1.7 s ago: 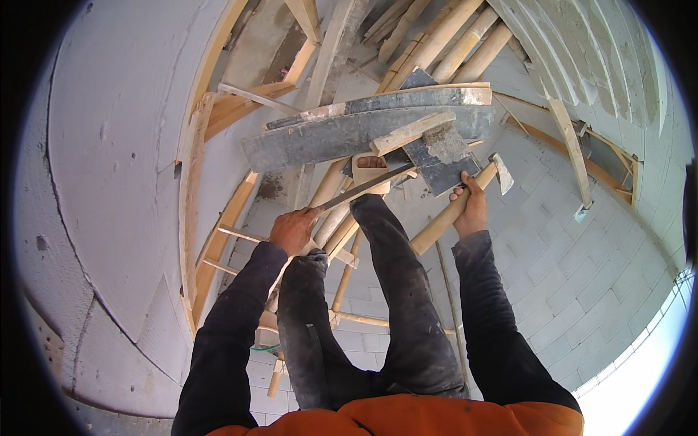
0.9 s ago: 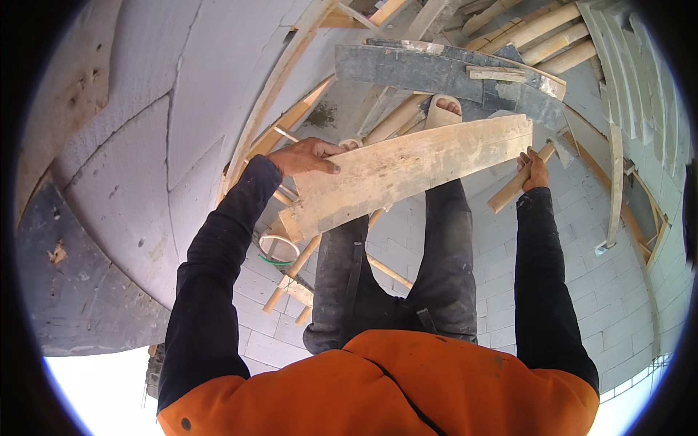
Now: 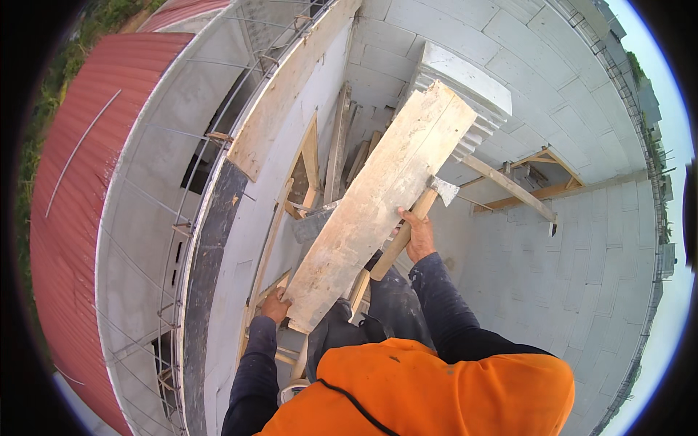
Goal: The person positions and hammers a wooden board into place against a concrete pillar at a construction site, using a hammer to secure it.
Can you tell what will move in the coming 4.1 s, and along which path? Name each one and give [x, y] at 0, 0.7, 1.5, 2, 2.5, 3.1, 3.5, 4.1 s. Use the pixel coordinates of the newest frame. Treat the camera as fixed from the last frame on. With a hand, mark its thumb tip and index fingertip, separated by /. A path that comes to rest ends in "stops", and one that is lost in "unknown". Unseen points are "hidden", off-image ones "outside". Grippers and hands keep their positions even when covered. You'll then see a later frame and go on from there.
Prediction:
long pale wooden board: [376, 202] [263, 203] [162, 414] [229, 427] outside outside outside outside
wooden-handled hatchet: [412, 220] [322, 240] [205, 343] [247, 345] [226, 420] outside [196, 427] [193, 428]
left hand: [293, 298]/[288, 289] [247, 285]/[246, 272] [194, 430]/[187, 408] outside/[227, 426] outside outside stops
right hand: [405, 211]/[410, 208] [296, 259]/[303, 247] [227, 373]/[215, 349] [265, 353]/[249, 344] [235, 423]/[226, 421] outside/[203, 435] [205, 432]/[194, 424] [205, 433]/[193, 423]

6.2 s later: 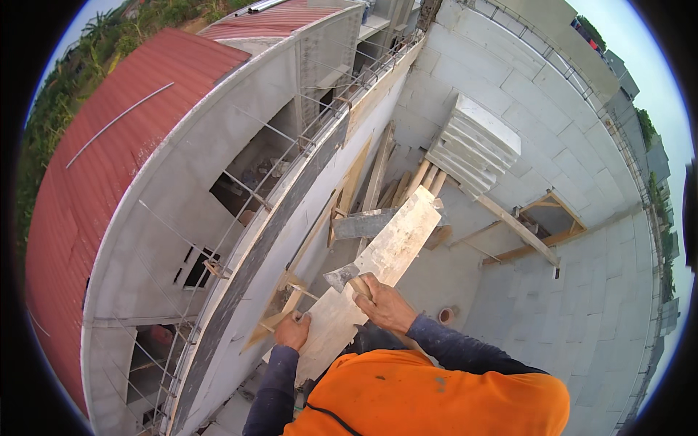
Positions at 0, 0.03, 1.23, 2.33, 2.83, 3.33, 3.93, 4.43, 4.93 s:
long pale wooden board: [365, 275] [369, 272] [357, 301] [344, 289] [346, 291] [347, 284] [347, 287] [417, 243] [467, 208]
wooden-handled hatchet: [369, 296] [370, 291] [348, 321] [338, 316] [334, 318] [437, 325] [433, 330] [439, 233] [488, 226]
left hand: [309, 316]/[300, 319] [312, 313]/[303, 317] [325, 321]/[319, 321] [313, 323]/[307, 322] [315, 325]/[310, 323] [303, 323]/[299, 321] [297, 295]/[287, 294] [394, 221]/[385, 216] [441, 159]/[443, 154]
right hand: [356, 297]/[362, 275] [357, 294]/[363, 273] [340, 324]/[343, 310] [329, 320]/[331, 304] [330, 324]/[332, 311] [413, 314]/[420, 312] [424, 330]/[430, 329] [440, 248]/[446, 236] [482, 233]/[489, 230]

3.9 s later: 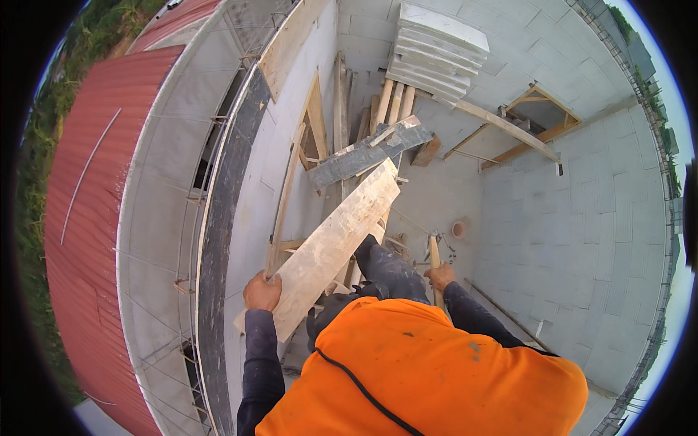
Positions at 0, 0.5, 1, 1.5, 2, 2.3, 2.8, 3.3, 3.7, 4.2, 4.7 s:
long pale wooden board: [327, 249] [387, 182] [437, 126] [512, 120] [538, 48] [496, 4] [451, 4] [453, 11] [427, 23] [443, 24] [443, 26]
wooden-handled hatchet: [436, 267] [412, 161] [470, 140] [535, 143] [557, 71] [521, 18] [475, 13] [476, 27] [493, 46] [491, 45] [482, 42]
left hand: [278, 275]/[270, 275] [351, 165]/[340, 162] [390, 77]/[391, 70] [357, 36]/[356, 34] outside outside outside [442, 0]/[434, 4] [425, 12]/[416, 12] [439, 14]/[427, 13] [441, 22]/[438, 14]
right hand: [427, 269]/[434, 266] [417, 179]/[422, 163] [464, 150]/[473, 144] [524, 136]/[531, 142] [548, 58]/[557, 69] [518, 4]/[527, 13] [467, 3]/[474, 10] [471, 20]/[474, 27] [486, 41]/[488, 48] [486, 41]/[488, 49] [479, 39]/[483, 48]

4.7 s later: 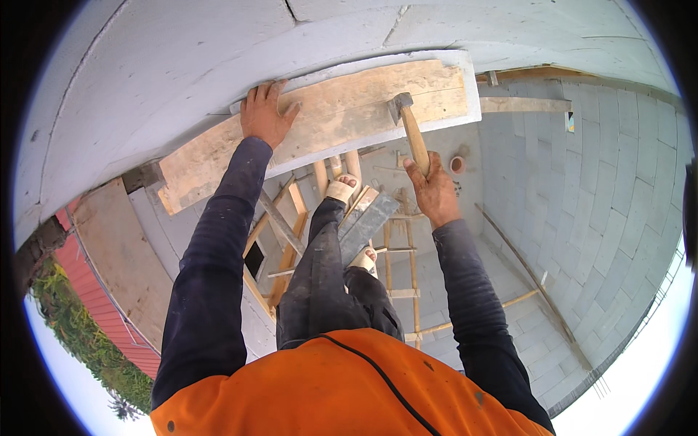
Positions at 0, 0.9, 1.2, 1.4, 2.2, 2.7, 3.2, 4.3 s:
wooden-handled hatchet: [417, 147] [430, 116] [418, 126] [432, 110] [418, 111] [423, 111] [443, 108] [421, 145]
left hand: [305, 109]/[289, 83] [376, 138]/[365, 78] unknown
right hand: [408, 162]/[423, 160] [420, 127]/[432, 131] [409, 133]/[426, 139] [416, 123]/[428, 127] [411, 115]/[425, 125] [412, 117]/[425, 124] [420, 125]/[428, 131] [413, 150]/[425, 163]

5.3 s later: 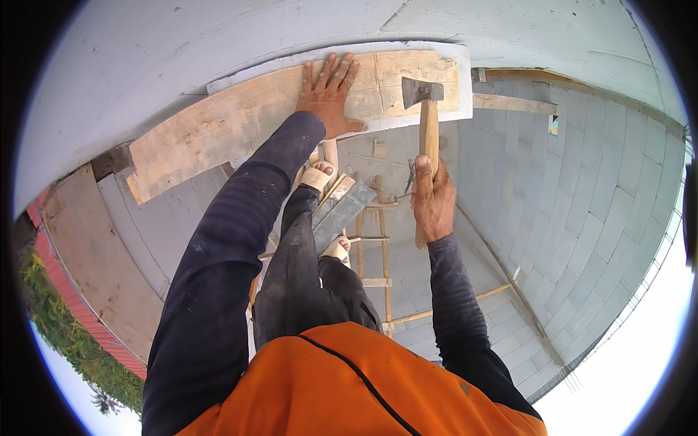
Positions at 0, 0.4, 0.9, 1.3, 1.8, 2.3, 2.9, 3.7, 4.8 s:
wooden-handled hatchet: [429, 147] [416, 154] [430, 138] [415, 131] [439, 106] [449, 106] [405, 108] [406, 121] [443, 155]
right hand: [419, 158]/[418, 171] [407, 161]/[412, 173] [413, 157]/[413, 164] [406, 142]/[411, 153] [418, 123]/[416, 135] [417, 116]/[411, 127] [399, 110]/[404, 128] [398, 123]/[403, 137] [420, 163]/[411, 168]

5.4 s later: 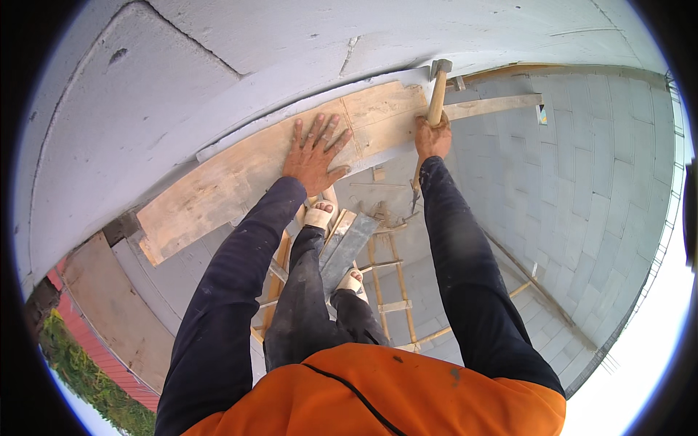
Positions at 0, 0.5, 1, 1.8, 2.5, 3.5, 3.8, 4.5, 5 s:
long pale wooden board: [284, 158] [278, 156] [272, 161] [283, 153] [375, 245] [375, 245] [375, 245] hidden hidden
wooden-handled hatchet: [434, 114] [441, 115] [432, 126] [449, 119] [470, 294] [512, 400] [487, 389] [409, 408] outside
short square wooden offcut: hidden hidden hidden hidden [448, 257] [501, 332] [482, 344] [419, 392] [407, 432]
right hand: [420, 117]/[433, 112] [425, 108]/[429, 112] [404, 135]/[415, 135] [432, 114]/[435, 118] [473, 282]/[466, 277] [505, 392]/[503, 391] [478, 393]/[478, 389] [416, 409]/[412, 400] outside/[396, 433]

